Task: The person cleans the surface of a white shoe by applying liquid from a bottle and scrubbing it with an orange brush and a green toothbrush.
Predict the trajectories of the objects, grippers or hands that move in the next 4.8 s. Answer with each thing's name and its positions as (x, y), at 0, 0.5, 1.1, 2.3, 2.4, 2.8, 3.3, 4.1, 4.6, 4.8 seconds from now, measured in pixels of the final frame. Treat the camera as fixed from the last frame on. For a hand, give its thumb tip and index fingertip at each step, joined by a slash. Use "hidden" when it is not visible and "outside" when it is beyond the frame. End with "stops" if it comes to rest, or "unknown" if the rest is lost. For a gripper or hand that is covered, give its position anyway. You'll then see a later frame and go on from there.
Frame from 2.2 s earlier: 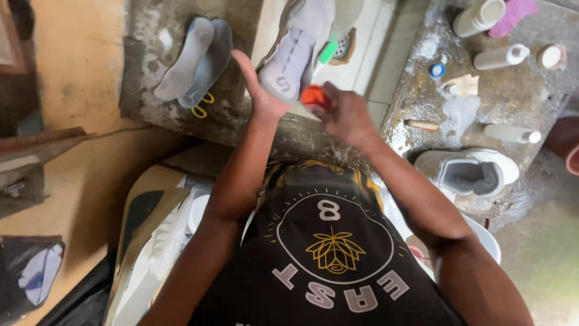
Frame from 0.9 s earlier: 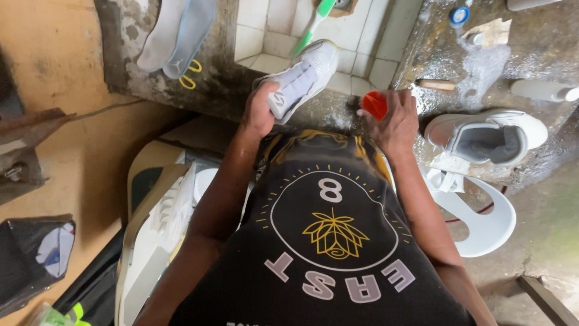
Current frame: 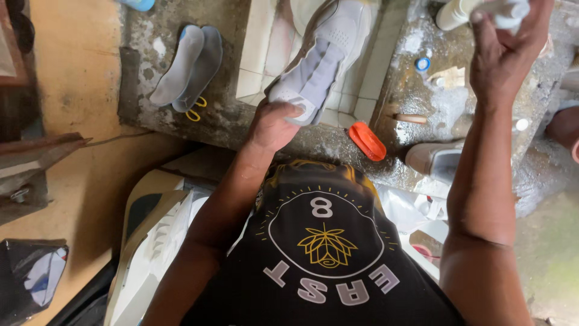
white sneaker with logo tongue: (321, 59) (355, 62) (356, 67) (356, 77) (356, 75) (352, 72) (354, 71) (343, 78) (311, 89) (315, 86)
white plastic bottle: (502, 11) (479, 23) (415, 59) (438, 48) (453, 40) (484, 39) (477, 50) (467, 33) (394, 74) (371, 87)
left hand: (297, 109)/(310, 80) (308, 94)/(340, 66) (311, 80)/(337, 68) (281, 64)/(348, 63) (278, 63)/(347, 63) (258, 62)/(336, 54) (260, 63)/(340, 55) (260, 79)/(334, 76) (355, 158)/(342, 97) (363, 155)/(341, 122)

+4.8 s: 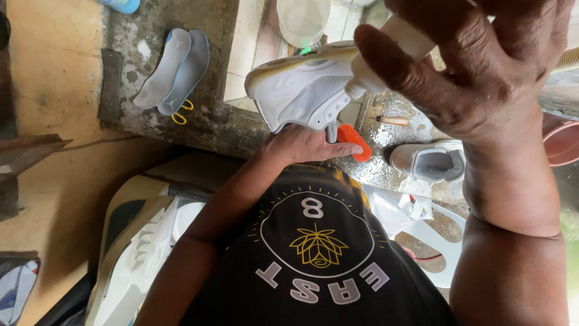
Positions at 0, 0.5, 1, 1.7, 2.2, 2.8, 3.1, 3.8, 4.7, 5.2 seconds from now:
white sneaker with logo tongue: (306, 88) (311, 89) (273, 109) (268, 108) (269, 110) (230, 128) (253, 121) (256, 123) (260, 131) (252, 120)
orange scrub brush: (355, 143) (355, 143) (355, 143) (355, 143) (309, 78) (236, 121) (254, 125) (261, 138) (257, 135) (302, 56)
white plastic bottle: (398, 50) (421, 39) (460, 52) (456, 60) stops
left hand: (355, 154)/(332, 123) (357, 154)/(346, 110) (297, 151)/(287, 113) (227, 96)/(265, 97) (224, 101)/(268, 99) (292, 152)/(276, 120) (296, 156)/(285, 121) (293, 151)/(287, 124) (296, 160)/(290, 131) (274, 138)/(272, 118)
right hand: (391, 63)/(374, 43) (440, 62)/(415, 43) (438, 61)/(462, 48) (422, 101)/(426, 89) (311, 90)/(324, 84) (254, 127)/(249, 113) (267, 134)/(273, 125) (270, 148)/(270, 131) (266, 142)/(269, 131) (305, 64)/(315, 57)

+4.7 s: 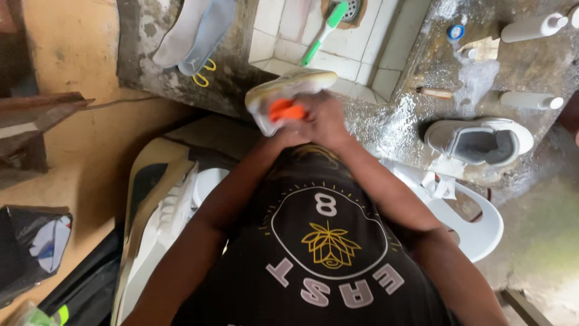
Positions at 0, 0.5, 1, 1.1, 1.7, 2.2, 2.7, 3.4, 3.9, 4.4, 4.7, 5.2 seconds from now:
white sneaker with logo tongue: (282, 92) (274, 80) (261, 93) (259, 93) (278, 93) (281, 61) (273, 82) (289, 67) (304, 65) (293, 79) (297, 75) (298, 63)
orange scrub brush: (287, 110) (349, 7) outside (270, 45) (318, 83) (296, 94) (301, 82) (387, 48) (399, 37) (372, 33) (355, 31) (315, 79)
left hand: (319, 129)/(316, 95) (298, 102)/(298, 79) (288, 110)/(288, 96) (292, 108)/(289, 94) (301, 103)/(300, 88) (304, 96)/(306, 86) (301, 99)/(303, 85) (293, 71)/(292, 78) (262, 50)/(290, 53) (251, 45)/(300, 61) (256, 37)/(308, 49) (255, 33)/(313, 51)
right hand: (292, 113)/(296, 100) (346, 14)/(360, 6) (301, 9)/(309, 9) (274, 63)/(277, 56) (297, 101)/(296, 88) (294, 107)/(300, 91) (308, 83)/(306, 68) (366, 61)/(376, 55) (384, 40)/(396, 45) unknown

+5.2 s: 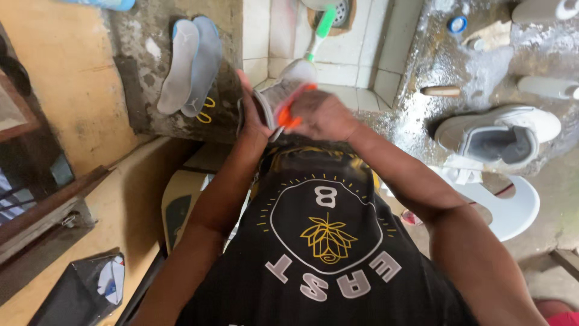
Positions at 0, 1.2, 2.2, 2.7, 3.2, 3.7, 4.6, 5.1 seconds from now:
white sneaker with logo tongue: (283, 92) (317, 29) (310, 12) (296, 33) (295, 71) (311, 91) (325, 119) (327, 94)
orange scrub brush: (294, 107) (295, 69) (307, 35) (392, 30) (367, 102) (377, 39) (325, 92) (378, 49)
left hand: (239, 74)/(297, 79) (238, 13)/(307, 28) (227, 16)/(319, 0) (225, 32)/(307, 16) (229, 64)/(298, 45) (269, 73)/(312, 73) (328, 123)/(337, 89) (316, 116)/(314, 97)
right hand: (304, 119)/(300, 106) (293, 80)/(309, 72) (309, 48)/(325, 32) (376, 46)/(395, 41) (358, 110)/(376, 108) (371, 36)/(369, 30) (327, 110)/(345, 100) (344, 68)/(358, 53)

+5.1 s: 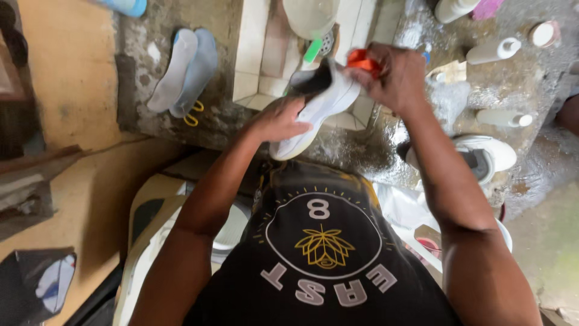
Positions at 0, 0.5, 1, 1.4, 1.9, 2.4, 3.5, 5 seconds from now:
white sneaker with logo tongue: (317, 107) (308, 107) (311, 107) (308, 102) (325, 101) (330, 108) (346, 99) (339, 125)
orange scrub brush: (363, 63) (365, 102) (366, 141) stops
white plastic bottle: (493, 50) (493, 50) (493, 50) (484, 48) (416, 41) (340, 72) (410, 62) (406, 73)
left hand: (306, 127)/(305, 109) (301, 117)/(305, 105) (301, 110)/(305, 110) (292, 104)/(302, 94) (310, 102)/(323, 92) (324, 104)/(332, 101) (323, 115)/(335, 87) (319, 87)/(342, 94)
right hand: (334, 78)/(346, 66) (362, 103)/(374, 101) (418, 99)/(451, 89) (471, 52)/(494, 42) (424, 46)/(437, 8) (393, 69)/(363, 57) (412, 72)/(423, 43) (452, 77)/(434, 52)

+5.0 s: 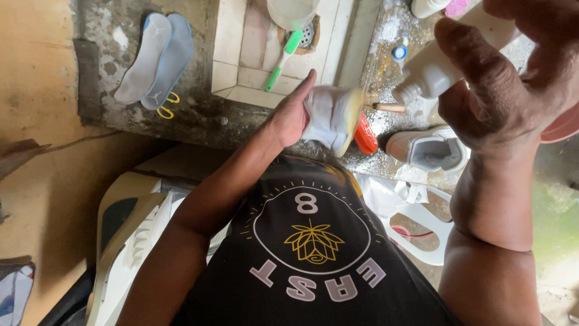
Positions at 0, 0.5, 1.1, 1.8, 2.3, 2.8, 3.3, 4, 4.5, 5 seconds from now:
white sneaker with logo tongue: (332, 118) (352, 78) (355, 79) (279, 88) (262, 100) (264, 108) (271, 116) (291, 87) (279, 107) (282, 104)
orange scrub brush: (365, 135) (365, 135) (365, 135) (365, 135) (330, 100) outside (228, 50) (297, 91) (343, 87) (357, 91)
white plastic bottle: (457, 53) (501, 81) (496, 52) (460, 50) (444, 42) (444, 42) (444, 42) hidden hidden hidden
left hand: (314, 78)/(336, 87) (344, 150)/(353, 128) (342, 141)/(351, 118) (284, 137)/(281, 106) (248, 107)/(251, 117) (233, 101)/(243, 106) (263, 90)/(263, 108) (277, 79)/(269, 98) (280, 78)/(273, 96) (284, 78)/(276, 93)
right hand: (457, 73)/(448, 44) (442, 97)/(450, 94) (458, 56)/(496, 18) (459, 55)/(485, 43) (348, 120)/(364, 115) (284, 19)/(287, 4) (269, 117)/(273, 114) (277, 124)/(289, 115) (289, 115)/(299, 111) (295, 117)/(302, 117)

